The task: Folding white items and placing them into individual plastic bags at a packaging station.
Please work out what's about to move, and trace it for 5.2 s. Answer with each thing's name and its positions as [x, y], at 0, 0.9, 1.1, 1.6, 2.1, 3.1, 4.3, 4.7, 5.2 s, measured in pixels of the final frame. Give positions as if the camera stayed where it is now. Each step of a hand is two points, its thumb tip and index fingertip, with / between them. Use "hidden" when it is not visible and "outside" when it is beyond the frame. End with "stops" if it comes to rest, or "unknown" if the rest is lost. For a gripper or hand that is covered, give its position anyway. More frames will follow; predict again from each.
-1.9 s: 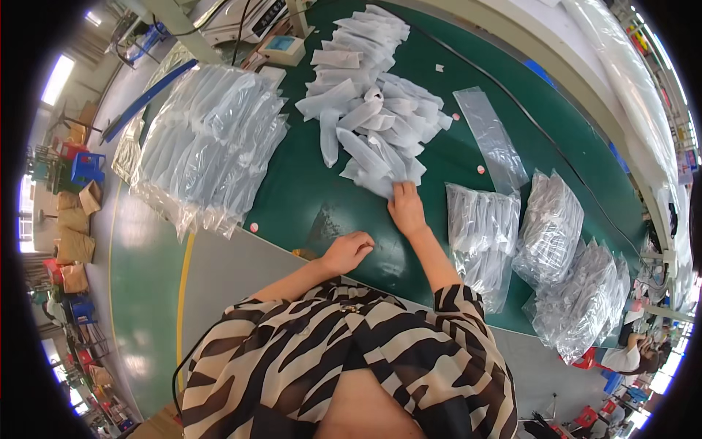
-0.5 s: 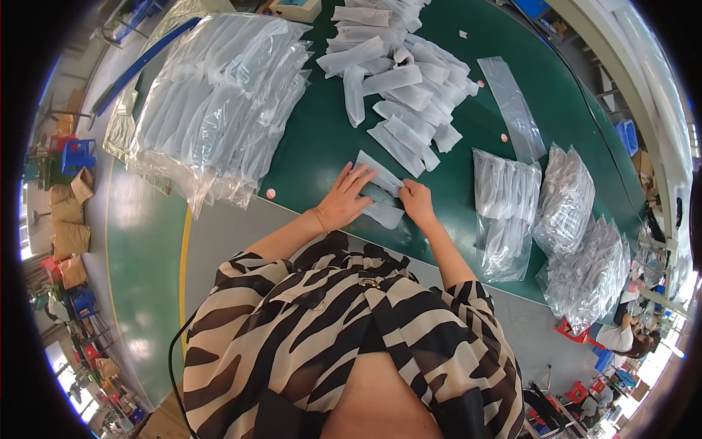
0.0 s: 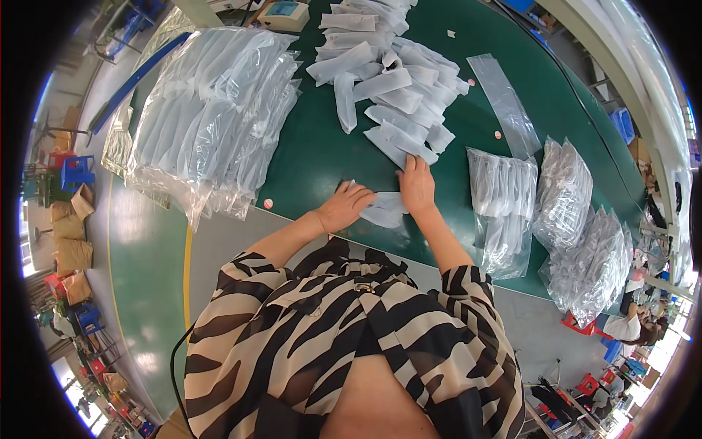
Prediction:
bundle of white sleeves: [382, 209] [384, 204] [382, 207] [382, 203] [382, 209] [385, 207] [407, 191] [423, 195] [435, 200]
bundle of white sleeves: hidden [395, 125] [395, 125] [395, 125] [396, 137] [415, 135] stops
white sleeve: [389, 148] [385, 176] [381, 179] [381, 184] hidden hidden hidden hidden hidden
white sleeve: hidden hidden hidden hidden [387, 151] [388, 181] hidden hidden hidden
left hand: [358, 217]/[369, 203] [363, 212]/[380, 187] [362, 214]/[377, 191] [358, 213]/[375, 188] [358, 221]/[375, 189] [369, 216]/[380, 184] [397, 222]/[389, 188] [410, 228]/[412, 214] [444, 185]/[455, 180]
right hand: [406, 169]/[407, 161] [410, 180]/[411, 175] [401, 186]/[401, 182] [402, 173]/[403, 174] [410, 163]/[411, 157] [407, 185]/[403, 177] [400, 224]/[413, 216] [410, 228]/[449, 206] [419, 215]/[451, 190]

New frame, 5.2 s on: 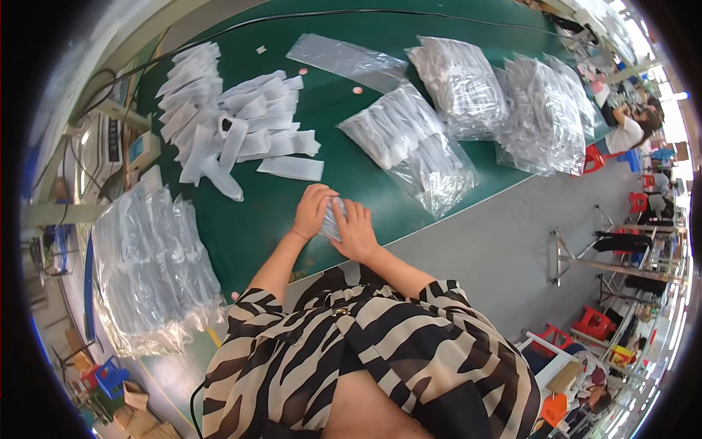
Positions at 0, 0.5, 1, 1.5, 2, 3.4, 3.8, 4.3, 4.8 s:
clear plastic bag of white sleeves: [408, 147] [408, 147] [414, 144] [412, 160] [395, 164] stops
bundle of white sleeves: [332, 218] [483, 237] [442, 192] [422, 181] hidden hidden hidden hidden hidden
bundle of white sleeves: [291, 168] [291, 168] [291, 168] [291, 168] [295, 182] [307, 233] [315, 232] [316, 243] [310, 258]
white sleeve: [223, 179] [223, 179] [223, 179] [223, 179] [223, 179] [223, 179] [223, 179] [223, 179] [245, 240]
left hand: [328, 202]/[334, 189] [440, 204]/[437, 193] [456, 204]/[455, 202] [432, 234]/[432, 228] [329, 245]/[327, 238] [293, 268]/[288, 259] [286, 260]/[283, 251] [289, 267]/[285, 257] [290, 286]/[273, 265]
right hand: [333, 239]/[336, 200] [477, 262]/[473, 236] [442, 210]/[442, 193] [405, 202]/[424, 177] [314, 200]/[319, 190] [296, 214]/[294, 218] [304, 217]/[303, 213] [270, 228]/[271, 221] [236, 246]/[230, 244]

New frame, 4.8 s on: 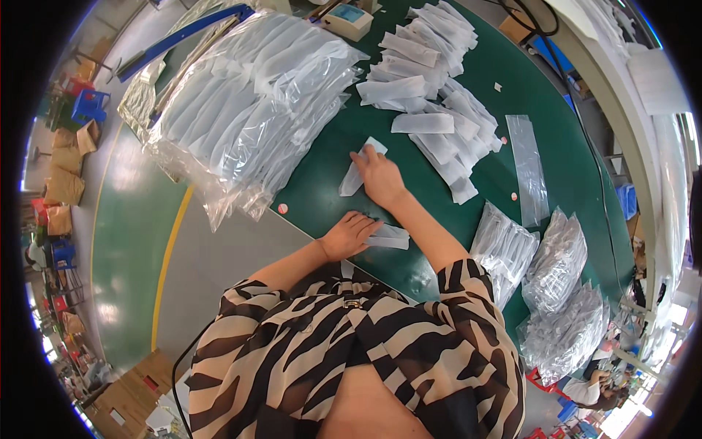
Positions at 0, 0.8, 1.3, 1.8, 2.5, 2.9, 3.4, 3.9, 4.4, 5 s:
bundle of white sleeves: [385, 236] [384, 223] [389, 224] [390, 219] [401, 226] [411, 218] [431, 223] [448, 235] [459, 245] [491, 352]
white sleeve: [361, 167] [381, 205] hidden hidden hidden hidden hidden hidden hidden hidden
white sleeve: [423, 124] [423, 124] [420, 118] [388, 203] hidden hidden hidden hidden hidden hidden
white sleeve: hidden hidden hidden [431, 131] [401, 194] [416, 199] hidden hidden hidden hidden
left hand: [366, 247]/[381, 222] [365, 233]/[377, 213] [364, 238]/[380, 211] [367, 235]/[384, 211] [374, 240]/[397, 215] [389, 236]/[404, 204] [417, 256]/[420, 239] [456, 224]/[467, 219] [464, 224]/[470, 228] [519, 307]/[532, 302]
right hand: [368, 170]/[364, 162] [397, 204]/[400, 209] [441, 124]/[441, 119] [413, 193]/[417, 188] [426, 201]/[425, 203] [437, 224]/[439, 217] [415, 250]/[451, 237] [425, 244]/[466, 225] [439, 254]/[474, 239] [464, 354]/[490, 359]

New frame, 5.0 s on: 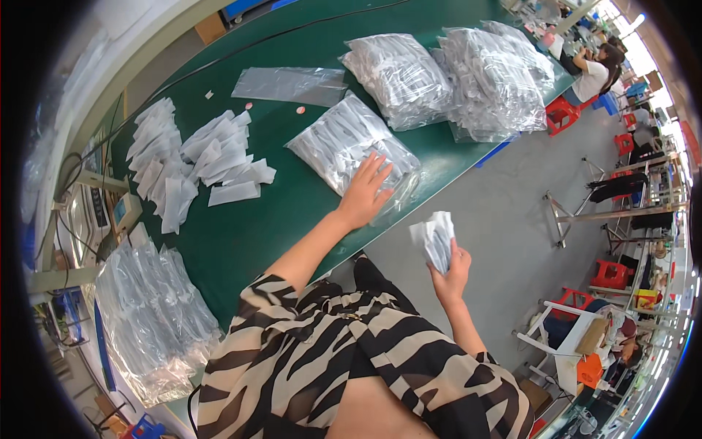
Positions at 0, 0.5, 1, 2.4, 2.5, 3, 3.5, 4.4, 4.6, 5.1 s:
clear plastic bag of white sleeves: [353, 150] [366, 147] [363, 149] [343, 182] stops
bundle of white sleeves: [435, 239] [437, 215] [405, 159] hidden hidden hidden hidden hidden hidden hidden
bundle of white sleeves: hidden hidden hidden [239, 260] [244, 260] [270, 270] [262, 266] [262, 273] [266, 268] [266, 267]
white sleeve: hidden hidden hidden hidden hidden [231, 216] [231, 216] [267, 256] [268, 257] hidden
white sleeve: hidden hidden hidden hidden hidden [218, 229] [218, 229] [218, 229] [218, 229] [240, 234]
left hand: [385, 191]/[388, 170] [412, 199]/[410, 181] [418, 199]/[415, 197] [234, 264]/[224, 255] [242, 268]/[235, 259] [261, 282]/[257, 273] [257, 277]/[251, 269] [262, 288]/[252, 270] [264, 285]/[255, 267] [266, 284]/[253, 261]
right hand: [428, 266]/[450, 239] [433, 241]/[456, 214] [397, 170]/[411, 138] [249, 247]/[250, 247] [244, 247]/[241, 244] [248, 232]/[252, 226] [267, 254]/[271, 249] [264, 244]/[262, 244] [265, 246]/[263, 245] [271, 229]/[273, 229]

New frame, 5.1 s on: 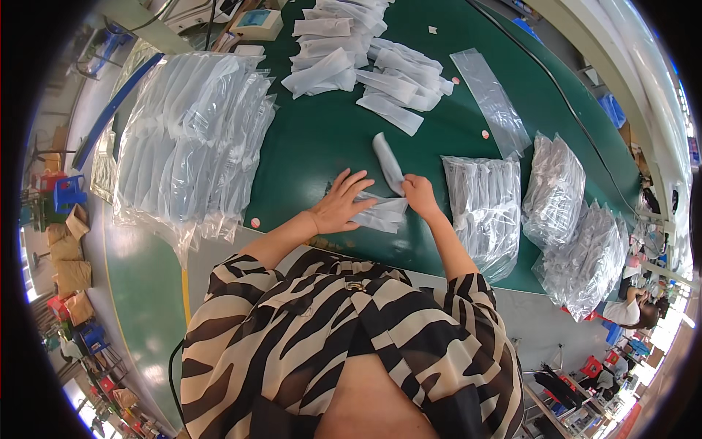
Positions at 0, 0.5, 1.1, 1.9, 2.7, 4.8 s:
clear plastic bag of white sleeves: [484, 214] [484, 214] [484, 214] [484, 214] [484, 214] [513, 222]
bundle of white sleeves: [378, 213] [385, 210] [385, 203] [393, 198] [416, 206] [503, 261]
white sleeve: [389, 165] [392, 194] hidden hidden hidden hidden
white sleeve: [391, 113] [389, 112] [386, 179] [392, 177] hidden hidden
left hand: [357, 222]/[377, 198] [357, 226]/[376, 199] [363, 219]/[380, 185] [378, 223]/[378, 184] [417, 211]/[430, 190] [509, 290]/[511, 289]
right hand: [404, 182]/[403, 183] [414, 127]/[415, 116] [411, 180]/[408, 175] [417, 221]/[420, 222] [392, 231]/[433, 208] [490, 270]/[509, 254]

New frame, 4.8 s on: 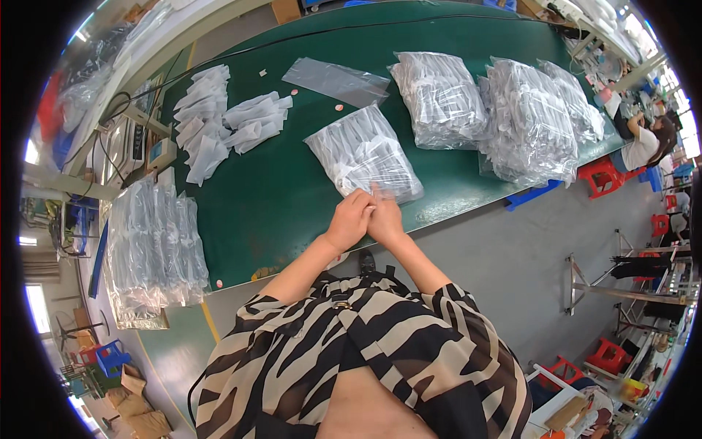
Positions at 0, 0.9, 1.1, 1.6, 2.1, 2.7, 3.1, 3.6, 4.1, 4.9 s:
clear plastic bag of white sleeves: [363, 157] [362, 161] [360, 156] [359, 157] [362, 158] [362, 160] [371, 174] [356, 185] [366, 161] [455, 94]
left hand: [371, 209]/[371, 207] [369, 173]/[375, 149] [369, 172]/[376, 149] [375, 202]/[381, 183] [402, 201]/[414, 185] [349, 210]/[324, 185] [333, 231]/[325, 203] [297, 223]/[313, 211] [290, 142]/[300, 142] [430, 105]/[435, 104]
right hand: [364, 209]/[374, 183] [369, 205]/[378, 205] [361, 196]/[372, 199] [373, 208]/[380, 206] [417, 194]/[420, 195] [409, 194]/[413, 179] [419, 218]/[415, 197] [410, 208]/[403, 178] [417, 129]/[399, 118] [487, 103]/[485, 98]

